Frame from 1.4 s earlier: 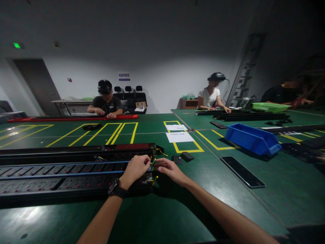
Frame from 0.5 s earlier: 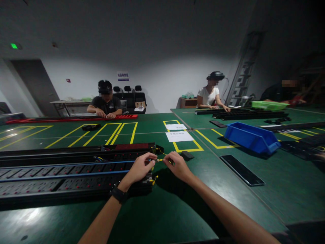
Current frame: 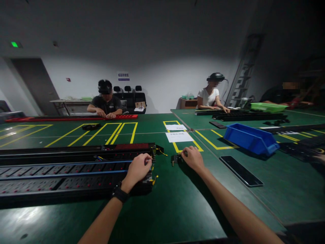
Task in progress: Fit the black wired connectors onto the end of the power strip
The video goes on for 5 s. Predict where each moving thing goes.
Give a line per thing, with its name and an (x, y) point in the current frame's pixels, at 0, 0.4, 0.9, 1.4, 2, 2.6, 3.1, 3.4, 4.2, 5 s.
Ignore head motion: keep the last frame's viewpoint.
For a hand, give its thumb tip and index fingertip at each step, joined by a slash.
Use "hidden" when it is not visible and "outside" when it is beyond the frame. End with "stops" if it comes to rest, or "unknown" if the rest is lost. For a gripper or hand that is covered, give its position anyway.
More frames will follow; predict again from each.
black wired connector: hidden (161, 156) (174, 153) (191, 149) (191, 150) stops
black wired connector with three metal terminals: (159, 150) (159, 150) (159, 150) (159, 150) (159, 150) (159, 150) (169, 145) stops
left hand: (150, 161)/(152, 161) (148, 164)/(149, 165) stops
right hand: (183, 152)/(184, 154) (155, 153)/(159, 158) (176, 146)/(177, 153) (196, 145)/(194, 152) (190, 147)/(189, 147) (172, 144)/(171, 145) (160, 154)/(162, 155) (166, 153)/(168, 158) (150, 153)/(151, 153) (150, 155)/(151, 156)

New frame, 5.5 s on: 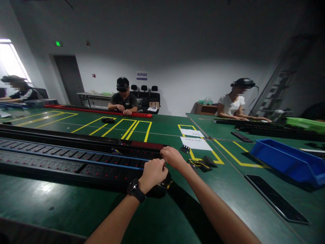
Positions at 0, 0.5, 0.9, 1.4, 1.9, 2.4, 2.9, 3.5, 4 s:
black wired connector: hidden (170, 152) (193, 172) (183, 180) (181, 179) stops
right hand: (164, 155)/(162, 157) (167, 149)/(166, 149) (186, 172)/(186, 175) (181, 176)/(182, 180) (181, 177)/(181, 180) stops

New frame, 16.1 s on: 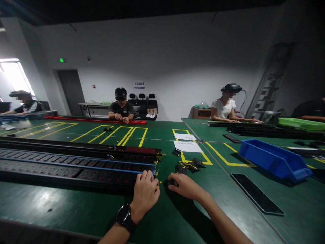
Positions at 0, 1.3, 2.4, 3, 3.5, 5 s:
black wired connector: (171, 182) (160, 179) (159, 181) (159, 179) (159, 180) (162, 179)
right hand: (171, 187)/(169, 182) (160, 179)/(161, 175) (159, 175)/(157, 178) (159, 177)/(159, 176) (159, 177)/(159, 176) (165, 167)/(161, 176)

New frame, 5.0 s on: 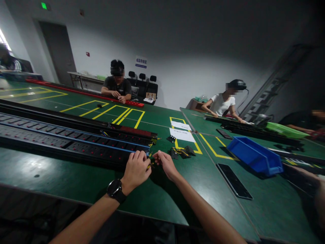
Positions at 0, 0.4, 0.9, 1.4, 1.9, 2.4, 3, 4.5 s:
right hand: (158, 150)/(153, 157) (160, 153)/(157, 158) (170, 152)/(171, 156) (171, 150)/(171, 155) (171, 151)/(169, 155) (170, 151)/(168, 155) (169, 151)/(168, 155) (193, 144)/(191, 149)

